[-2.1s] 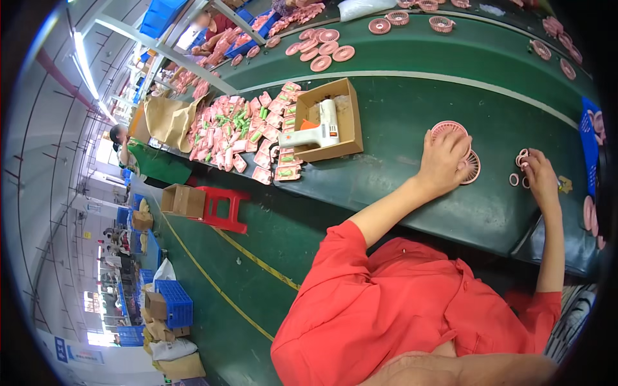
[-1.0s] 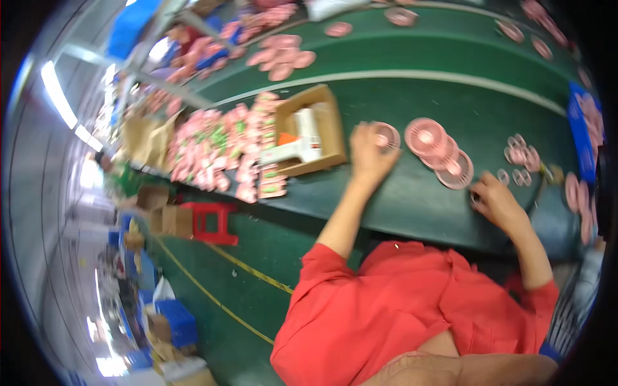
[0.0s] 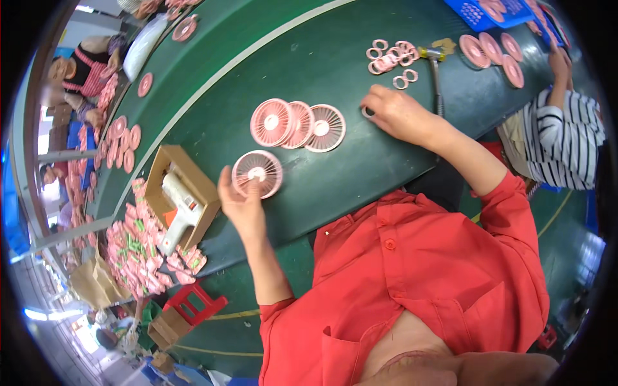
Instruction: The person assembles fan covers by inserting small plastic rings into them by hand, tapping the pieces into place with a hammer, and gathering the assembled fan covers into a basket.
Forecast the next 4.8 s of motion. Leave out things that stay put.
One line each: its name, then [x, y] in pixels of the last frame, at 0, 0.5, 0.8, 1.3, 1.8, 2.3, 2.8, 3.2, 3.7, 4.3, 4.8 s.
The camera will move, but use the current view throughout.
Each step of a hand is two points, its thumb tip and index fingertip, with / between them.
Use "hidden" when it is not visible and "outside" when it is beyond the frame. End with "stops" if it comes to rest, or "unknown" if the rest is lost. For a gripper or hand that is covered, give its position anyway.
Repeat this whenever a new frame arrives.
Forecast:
pink fan cover: [257, 175] [313, 160] [321, 149] [365, 138] [373, 141] [370, 142] [215, 136] [238, 119] stops
pink fan cover: [271, 123] [271, 123] [271, 123] [271, 123] [271, 123] [271, 123] [271, 123] [272, 122] [361, 138] [365, 129] [360, 124]
small pink plastic ring: [368, 111] [338, 147] [333, 149] [345, 144] hidden hidden hidden hidden hidden hidden hidden
small pink plastic ring: [384, 92] [384, 92] [384, 92] [384, 92] [384, 92] [384, 92] [381, 104] [379, 114] [384, 118] [378, 135] [371, 126]
left hand: [258, 177]/[233, 165] [311, 156]/[303, 140] [322, 147]/[320, 131] [318, 154]/[330, 139] [319, 155]/[334, 146] [327, 159]/[325, 153] [225, 149]/[215, 134] [282, 139]/[272, 140] [346, 146]/[345, 136] [360, 143]/[359, 128] [359, 134]/[353, 123]
right hand: [373, 115]/[368, 106] [344, 151]/[337, 135] [341, 162]/[335, 144] [350, 151]/[347, 136] [353, 158]/[348, 151] [341, 169]/[332, 158] [388, 95]/[387, 90] [382, 118]/[380, 111] [387, 127]/[380, 109] [381, 135]/[377, 123] [373, 134]/[369, 123]

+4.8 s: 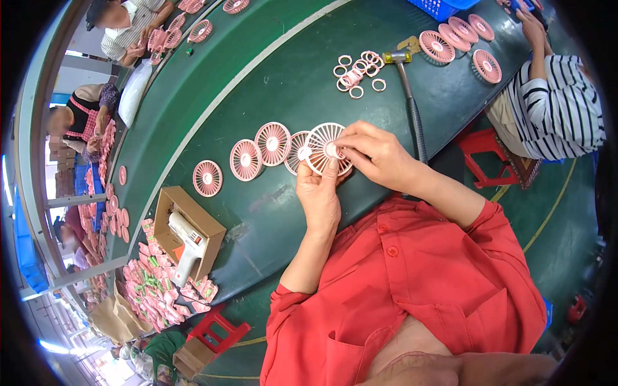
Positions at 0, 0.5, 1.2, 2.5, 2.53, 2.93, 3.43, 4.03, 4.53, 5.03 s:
pink fan cover: [329, 150] [328, 142] [337, 146] [257, 110] [240, 111] [210, 138] [202, 150] stops
pink fan cover: [245, 160] [245, 160] [245, 160] [245, 160] [245, 160] [245, 160] [245, 160] [240, 157] [341, 153] [343, 149]
small pink plastic ring: [356, 92] [356, 92] [356, 92] [356, 92] [356, 92] [350, 107] [362, 117] [360, 116] [356, 145] [352, 148]
left hand: [331, 158]/[326, 148] [335, 156]/[328, 147] [334, 159]/[333, 145] [270, 134]/[264, 126] [250, 130]/[243, 119] [216, 150]/[211, 139] [235, 161]/[218, 151] [241, 169]/[233, 155] [332, 160]/[337, 148] [339, 161]/[338, 147]
right hand: [345, 157]/[337, 147] [342, 152]/[340, 137] [345, 155]/[340, 140] [351, 114]/[354, 98] [353, 106]/[357, 92] [354, 111]/[361, 110] [361, 110]/[357, 105] [365, 122]/[356, 113] [357, 157]/[348, 140] [350, 159]/[345, 145]

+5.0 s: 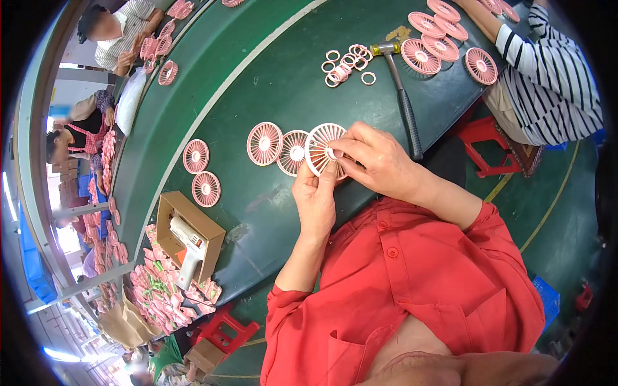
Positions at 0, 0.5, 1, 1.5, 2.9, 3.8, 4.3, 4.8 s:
pink fan cover: [329, 152] [321, 150] [316, 161] [238, 219] [242, 223] stops
pink fan cover: [265, 143] [265, 143] [265, 143] [265, 143] [343, 155] [341, 158] [325, 169] [309, 157]
small pink plastic ring: [368, 78] [368, 78] [368, 78] [367, 74] [354, 156] [346, 159] hidden hidden
left hand: [330, 161]/[329, 146] [332, 166]/[324, 149] [313, 165]/[311, 160] [255, 222]/[244, 216] [334, 167]/[337, 151] [341, 176]/[340, 166] [325, 171]/[320, 174] [311, 159]/[308, 168]
right hand: [341, 159]/[334, 144] [337, 159]/[327, 142] [327, 176]/[318, 159] [368, 81]/[370, 68] [358, 162]/[350, 148] [352, 166]/[344, 152] [337, 180]/[331, 166] [321, 167]/[317, 153]

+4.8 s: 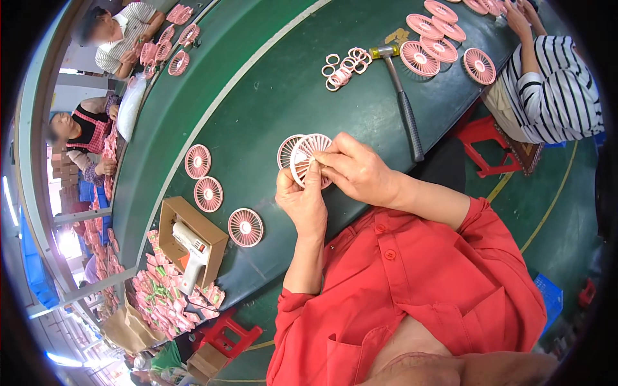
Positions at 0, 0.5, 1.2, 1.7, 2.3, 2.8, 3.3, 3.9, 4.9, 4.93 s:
pink fan cover: [313, 160] [313, 157] [226, 164] stops
pink fan cover: [296, 156] [296, 156] [296, 156] [296, 156] [323, 157] [336, 154] [336, 154] [327, 152] [323, 157] [322, 157]
small pink plastic ring: hidden hidden hidden [356, 114] [344, 145] [342, 155] [343, 156] [333, 153] hidden hidden
left hand: [314, 162]/[311, 171] [319, 162]/[313, 169] [232, 170]/[226, 161] [304, 186]/[287, 168] [315, 158]/[318, 151] [332, 163]/[337, 151] [328, 166]/[338, 151] [333, 168]/[332, 158] [323, 157]/[319, 162] [321, 157]/[318, 162]
right hand: [324, 171]/[320, 156] [327, 168]/[321, 154] [359, 76]/[355, 58] [366, 117]/[366, 114] [351, 153]/[342, 137] [346, 164]/[342, 149] [345, 162]/[343, 149] [338, 161]/[334, 144] [333, 167]/[329, 155] [331, 167]/[328, 155]

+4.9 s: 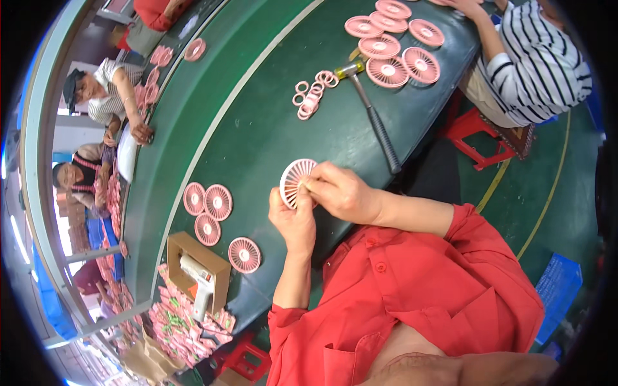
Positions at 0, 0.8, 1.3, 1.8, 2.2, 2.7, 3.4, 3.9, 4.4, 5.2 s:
pink fan cover: [301, 183] [292, 185] [288, 185] [311, 174] [300, 179] [300, 187] [267, 215] stops
pink fan cover: hidden outside outside outside outside outside outside outside outside [313, 138]
left hand: [302, 182]/[300, 187] [291, 184]/[292, 192] [288, 183]/[286, 191] [307, 182]/[309, 177] [310, 193]/[304, 188] [302, 188]/[298, 196] [279, 185]/[264, 168] outside outside [302, 140]/[314, 134]
right hand: [312, 190]/[306, 181] [302, 192]/[297, 179] [299, 195]/[296, 183] [323, 182]/[317, 170] [313, 185]/[304, 170] [311, 195]/[304, 184] [311, 104]/[313, 99] [328, 139]/[328, 133] [327, 139]/[321, 129] [333, 145]/[328, 128]

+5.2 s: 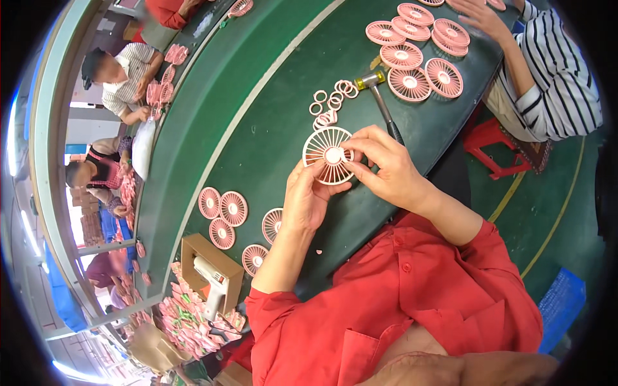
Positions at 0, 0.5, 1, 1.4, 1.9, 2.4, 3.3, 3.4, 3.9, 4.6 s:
pink fan cover: [329, 155] [336, 161] [326, 171] [323, 167] [320, 168] [312, 174] [305, 171] [308, 173] [320, 177] [336, 182]
small pink plastic ring: [347, 154] [344, 162] [335, 170] [325, 169] [326, 169] hidden hidden hidden [349, 130] [349, 130]
left hand: [318, 156]/[330, 148] [336, 176]/[338, 158] [338, 188]/[326, 170] [321, 177]/[323, 168] [327, 179]/[322, 171] [313, 172]/[309, 174] [294, 175]/[295, 166] [298, 175]/[298, 166] [314, 179]/[314, 173] [338, 193]/[335, 176]
right hand: [349, 164]/[345, 147] [346, 172]/[344, 157] [338, 180]/[334, 160] [337, 177]/[330, 161] [335, 178]/[328, 162] [326, 180]/[317, 165] [333, 150]/[328, 130] [327, 160]/[326, 141] [325, 173]/[327, 156] [344, 178]/[332, 144]

